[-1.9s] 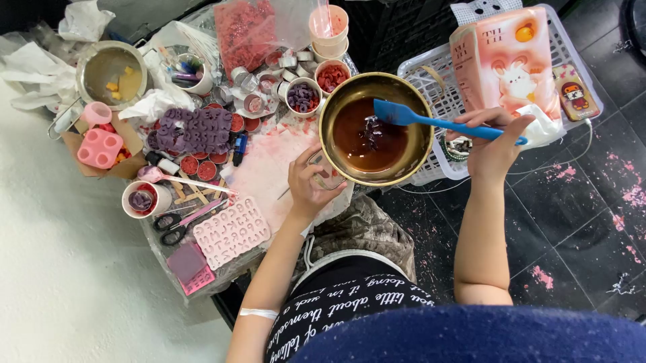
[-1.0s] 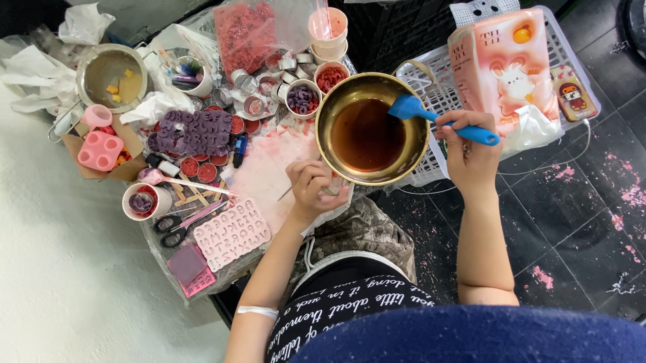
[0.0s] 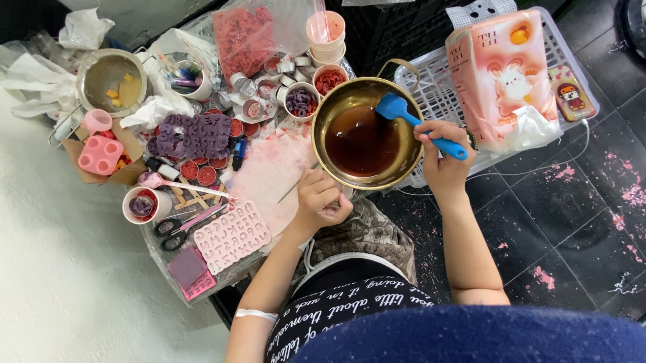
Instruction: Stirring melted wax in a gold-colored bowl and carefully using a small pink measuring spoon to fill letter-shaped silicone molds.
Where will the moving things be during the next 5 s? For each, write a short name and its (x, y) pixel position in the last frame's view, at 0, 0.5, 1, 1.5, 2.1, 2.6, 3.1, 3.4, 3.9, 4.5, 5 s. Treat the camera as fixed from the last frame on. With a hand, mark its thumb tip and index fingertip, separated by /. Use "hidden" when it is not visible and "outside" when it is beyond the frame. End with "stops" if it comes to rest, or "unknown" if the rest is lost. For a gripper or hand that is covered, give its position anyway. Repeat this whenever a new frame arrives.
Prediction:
blue silicone spatula: (420, 126) (423, 119) (432, 120) (430, 121) (427, 120) (429, 120) (413, 117) (403, 148) (395, 163) (400, 167) (451, 136)
right hand: (423, 131)/(434, 132) (430, 124)/(439, 124) (438, 121)/(449, 119) (435, 120)/(448, 118) (429, 122)/(440, 121) (433, 119)/(448, 115) (418, 121)/(427, 114) (411, 166)/(410, 160) (403, 178)/(401, 175) (411, 173)/(405, 176) (534, 127)/(486, 137)

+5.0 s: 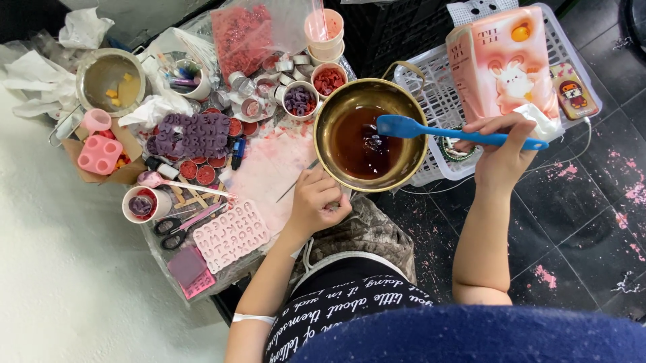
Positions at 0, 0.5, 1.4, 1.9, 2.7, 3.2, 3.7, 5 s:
blue silicone spatula: (452, 134) (419, 148) (386, 158) (446, 128) (432, 117) (431, 119) (433, 112) (418, 168)
right hand: (536, 124)/(488, 135) (436, 152)/(448, 145) (399, 166)/(403, 172) (481, 119)/(481, 123) (438, 120)/(453, 116) (436, 121)/(447, 121) (441, 113)/(452, 112) (432, 173)/(423, 184)

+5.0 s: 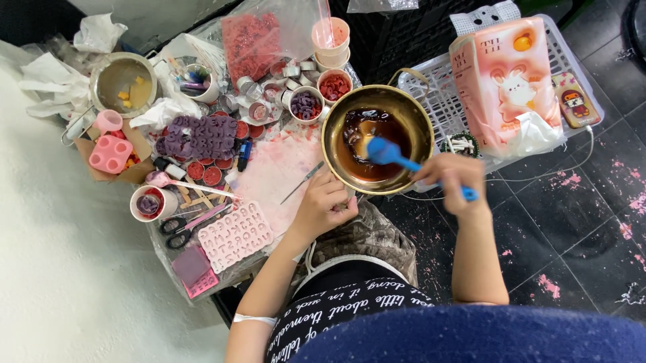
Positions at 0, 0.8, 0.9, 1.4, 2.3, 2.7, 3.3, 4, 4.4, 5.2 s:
gold metal bowl: (378, 139) (373, 122) (373, 122) (373, 122) (373, 122) (373, 122) (373, 122) (371, 122) (313, 155) (264, 186)
blue silicone spatula: (418, 168) (432, 146) (413, 154) (430, 146) (389, 139) (386, 144) (387, 145) (408, 143) (367, 169) (340, 190)
thin metal pick: (302, 183) (304, 181) (304, 181) (305, 180) (229, 207) (203, 217) stops
left hand: (353, 199)/(335, 206) (335, 182)/(323, 166) (336, 182)/(324, 173) (294, 177)/(285, 164) (216, 229)/(207, 230) (307, 190)/(303, 179) (342, 198)/(345, 184) (323, 152)/(318, 133) (260, 180)/(270, 168) (258, 235)/(254, 229)
right hand: (432, 174)/(423, 184) (470, 147)/(445, 160) (434, 154)/(427, 164) (466, 144)/(441, 164) (421, 141)/(410, 152) (411, 148)/(405, 156) (409, 150)/(406, 159) (428, 145)/(427, 159) (403, 167)/(392, 178) (356, 187)/(354, 196)

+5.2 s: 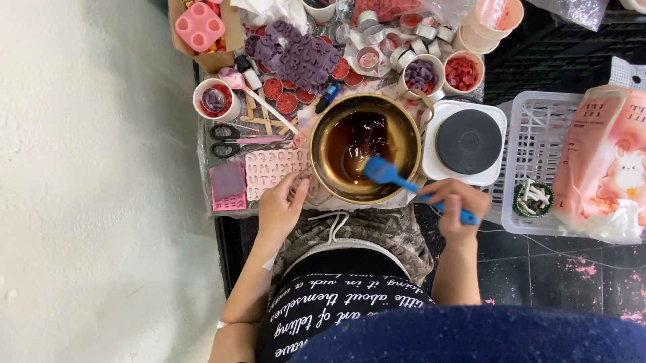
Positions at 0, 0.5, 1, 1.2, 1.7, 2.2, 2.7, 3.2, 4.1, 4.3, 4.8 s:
blue silicone spatula: (416, 190) (406, 174) (382, 161) (391, 162) (388, 79) (346, 108) (351, 111) stops
long pink spoon: (260, 102) (260, 102) (260, 102) (260, 99) (266, 106) (271, 117) (316, 126) (347, 153) (376, 167) (382, 168) (377, 163)
pink-handled craft knife: (260, 140) (260, 140) (260, 140) (260, 140) (260, 140) (260, 140) (260, 140) (260, 140) (260, 140) (275, 138) (275, 141)
left hand: (307, 182)/(302, 173) (300, 172)/(300, 171) (289, 124)/(289, 110) (290, 121)/(282, 115) (278, 148)/(272, 140) (271, 163)/(262, 158) (296, 172)/(292, 162) (315, 180)/(310, 178) (263, 147)/(260, 134) (262, 136)/(258, 132) (277, 142)/(270, 135)
right hand: (435, 196)/(425, 203) (430, 181)/(420, 189) (389, 179)/(396, 181) (398, 173)/(415, 167) (396, 59)/(403, 40) (344, 79)/(355, 45) (337, 153)/(333, 135) (381, 135)/(375, 137) (396, 131)/(388, 133) (398, 129)/(391, 133) (377, 138)/(376, 129)

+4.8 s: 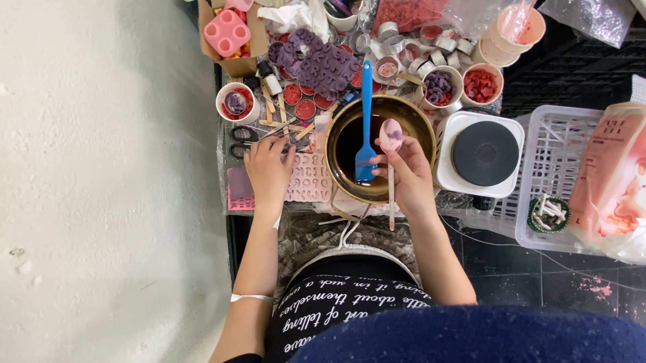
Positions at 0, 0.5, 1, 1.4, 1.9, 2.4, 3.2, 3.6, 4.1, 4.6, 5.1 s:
long pink spoon: (391, 173) (389, 181) (383, 186) (376, 183) (349, 186) (343, 187) (348, 181) (348, 179) (346, 179) (340, 186) (341, 187)
pink-handled craft knife: (292, 147) hidden hidden hidden hidden (383, 165) (382, 160) (386, 165) (393, 161) (396, 168) (395, 166)
left hand: (293, 148)/(286, 141) (287, 136)/(282, 134) (374, 167)/(361, 165) (360, 146)/(379, 142) (348, 149)/(363, 152) (350, 159)/(356, 165) (355, 162)/(359, 173) (357, 167)/(359, 174) (358, 167)/(356, 174) (347, 157)/(360, 160) (351, 163)/(364, 165)
right hand: (393, 149)/(392, 140) (385, 156)/(394, 131) (383, 162)/(376, 163) (377, 165)/(366, 168) (387, 165)/(380, 149) (374, 167)/(376, 171) (373, 166)/(377, 171) (373, 165)/(377, 170) (370, 166)/(372, 170) stops

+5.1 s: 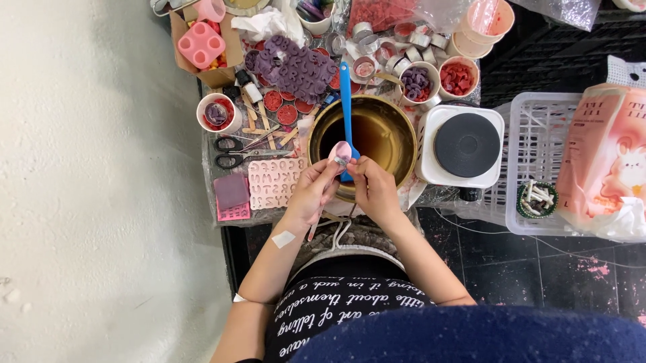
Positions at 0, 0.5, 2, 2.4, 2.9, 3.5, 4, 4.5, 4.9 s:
pink-handled craft knife: (346, 163) (352, 162) (363, 149) (353, 166) (363, 150) (351, 167) (352, 168) (351, 161) (350, 158)
left hand: (334, 164)/(347, 164) (341, 167)/(350, 174) (335, 165)/(345, 167) (328, 160)/(338, 162) (336, 167)/(346, 171) (349, 170)/(353, 156) (351, 173)/(352, 156) (351, 176)/(350, 164) (353, 178)/(352, 164)
right hand: (349, 168)/(358, 172) (354, 165)/(364, 171) (366, 158)/(366, 143) (358, 172)/(363, 165) (368, 160)/(373, 158) (360, 173)/(366, 172) (358, 173)/(368, 175) (356, 165)/(366, 171) (359, 161)/(365, 167)

